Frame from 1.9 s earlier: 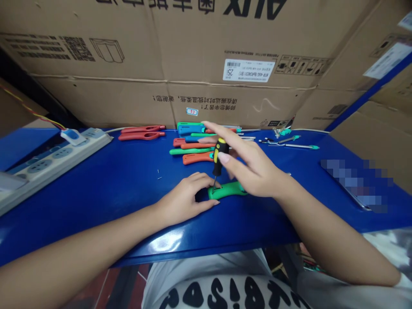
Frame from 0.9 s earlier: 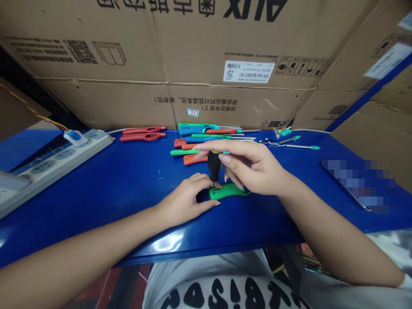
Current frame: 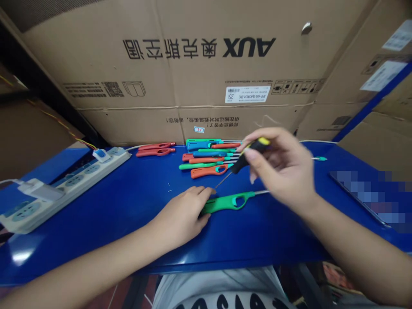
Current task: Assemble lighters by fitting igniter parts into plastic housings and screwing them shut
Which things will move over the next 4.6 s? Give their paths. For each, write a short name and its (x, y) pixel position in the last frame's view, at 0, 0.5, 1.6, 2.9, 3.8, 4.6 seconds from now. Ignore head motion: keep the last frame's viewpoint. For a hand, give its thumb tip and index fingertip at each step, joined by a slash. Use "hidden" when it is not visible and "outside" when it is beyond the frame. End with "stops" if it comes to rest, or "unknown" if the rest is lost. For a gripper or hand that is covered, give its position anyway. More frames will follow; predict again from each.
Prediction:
black and yellow screwdriver: (243, 160) (289, 147) (261, 162) (265, 160) stops
green lighter: (233, 202) (229, 176) (217, 156) (206, 163) stops
red housing half: (155, 153) (155, 153) (155, 153) (158, 152) (222, 190) (235, 209)
orange housing half: hidden hidden hidden hidden (223, 193) (230, 181)
left hand: (207, 213)/(215, 198) (198, 179)/(215, 171) (209, 171)/(215, 152) (161, 156)/(158, 155) (206, 200)/(217, 180) (219, 206)/(223, 195)
right hand: (245, 152)/(244, 143) (282, 145)/(280, 145) (259, 164)/(257, 157) (259, 160)/(264, 150) (243, 191)/(240, 191) (266, 160)/(274, 166)

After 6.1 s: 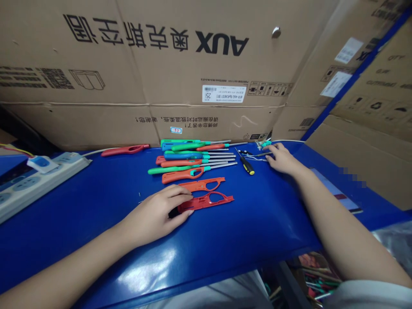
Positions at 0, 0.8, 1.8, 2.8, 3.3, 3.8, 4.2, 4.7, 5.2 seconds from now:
red housing half: (204, 202) (196, 199) (199, 199) (202, 198) (199, 201) (197, 203) (197, 203) (194, 205) (194, 207)
metal nozzle tube with wires: hidden (273, 139) (218, 182) (225, 193) (226, 199) (224, 198) (224, 198) (222, 198) (225, 199)
left hand: (191, 210)/(196, 203) (181, 207)/(187, 202) (188, 194)/(186, 177) (193, 198)/(198, 195) (192, 201)/(197, 199) (192, 202)/(196, 201) (192, 204)/(195, 202) stops
right hand: (266, 155)/(263, 152) (261, 144)/(267, 139) (227, 187)/(224, 186) (233, 193)/(232, 193) (235, 199)/(233, 202) (232, 197)/(233, 201) (233, 194)/(237, 201) (205, 200)/(202, 197) (201, 204)/(199, 204)

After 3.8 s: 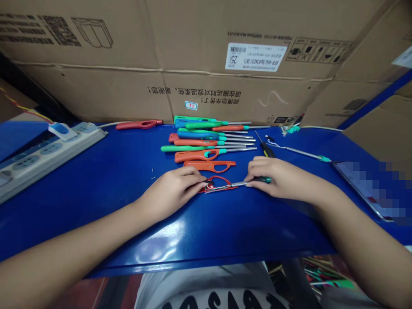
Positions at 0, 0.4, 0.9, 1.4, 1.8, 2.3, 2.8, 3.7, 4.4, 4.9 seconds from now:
metal nozzle tube with wires: (239, 184) (240, 184) (238, 183) (241, 185) (243, 187) (237, 189) (238, 188) (237, 189) (239, 188) (250, 184)
left hand: (205, 184)/(208, 184) (205, 186)/(208, 184) (204, 186)/(206, 187) (203, 187)/(208, 187) (200, 197)/(209, 180) (205, 197)/(209, 190) (205, 196)/(210, 189) (205, 198)/(217, 195) stops
right hand: (249, 184)/(249, 188) (250, 181)/(254, 188) (219, 184)/(215, 180) (214, 187)/(212, 187) (217, 184)/(217, 185) (221, 180)/(224, 182) (236, 190)/(247, 189) (230, 194)/(237, 195) (233, 201)/(230, 195) (291, 132)/(288, 130)

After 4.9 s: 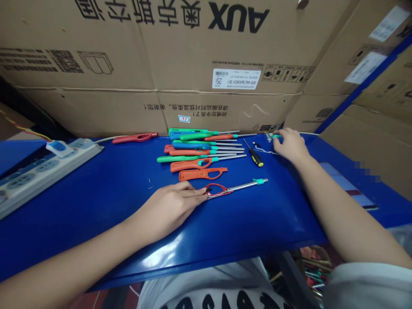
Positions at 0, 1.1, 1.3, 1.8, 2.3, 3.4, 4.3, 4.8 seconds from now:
red housing half: (210, 191) (211, 190) (211, 190) (209, 191) (207, 191) (199, 200) (198, 202) (206, 196)
metal nozzle tube with wires: (240, 186) (240, 186) (240, 186) (240, 186) (240, 186) hidden hidden (231, 193)
teal plastic trigger: (276, 136) (281, 140) (283, 141) (234, 158) (230, 174) (210, 195) (207, 196) (211, 197)
left hand: (200, 204)/(211, 199) (201, 202)/(213, 198) (201, 201)/(213, 198) (196, 201)/(211, 197) (198, 200)/(208, 198) (201, 203)/(207, 197) (201, 206)/(211, 191) (201, 208)/(212, 198)
right hand: (274, 138)/(271, 136) (274, 139)/(277, 137) (274, 138)/(274, 136) (233, 162)/(237, 160) (232, 170)/(232, 172) (221, 195)/(219, 198) (218, 199)/(220, 205) (228, 196)/(231, 193)

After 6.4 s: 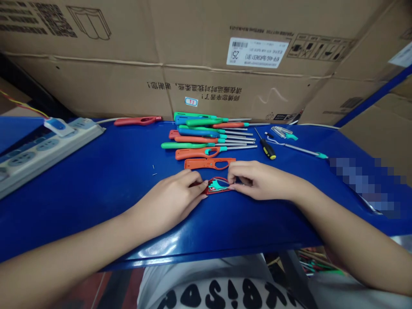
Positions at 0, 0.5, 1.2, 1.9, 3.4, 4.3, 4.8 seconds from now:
metal nozzle tube with wires: (237, 185) (239, 184) (251, 181) stops
clear lighter gas tank: (284, 131) (284, 131) (284, 131) (288, 132) (214, 192) (200, 173) (200, 176)
left hand: (206, 195)/(208, 190) (204, 195)/(215, 193) (206, 194)/(215, 187) (203, 193)/(216, 182) (213, 191)/(217, 209) (207, 169)/(201, 182) (209, 177)/(211, 179)
right hand: (233, 186)/(235, 188) (234, 186)/(232, 189) (241, 176)/(237, 173) (280, 135)/(284, 135) (224, 189)/(223, 193) (218, 185)/(219, 186) (215, 179)/(215, 180)

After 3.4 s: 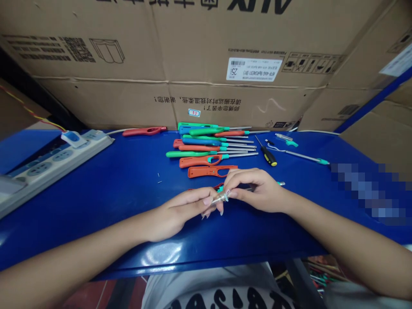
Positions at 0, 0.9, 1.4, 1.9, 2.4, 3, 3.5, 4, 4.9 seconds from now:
clear lighter gas tank: (218, 199) (204, 181) (204, 183) (205, 184) (206, 185) stops
left hand: (216, 198)/(220, 215) (210, 177)/(205, 189) (212, 184)/(214, 186) (211, 185)/(215, 185) (212, 187)/(216, 186) (214, 190)/(219, 188) (215, 189)/(217, 189) (218, 190)/(220, 194) (217, 190)/(220, 186)
right hand: (227, 196)/(226, 200) (221, 192)/(222, 193) (218, 187)/(218, 188) (219, 184)/(222, 189) (219, 185)/(221, 186) (219, 188)/(220, 189) (218, 183)/(225, 185) stops

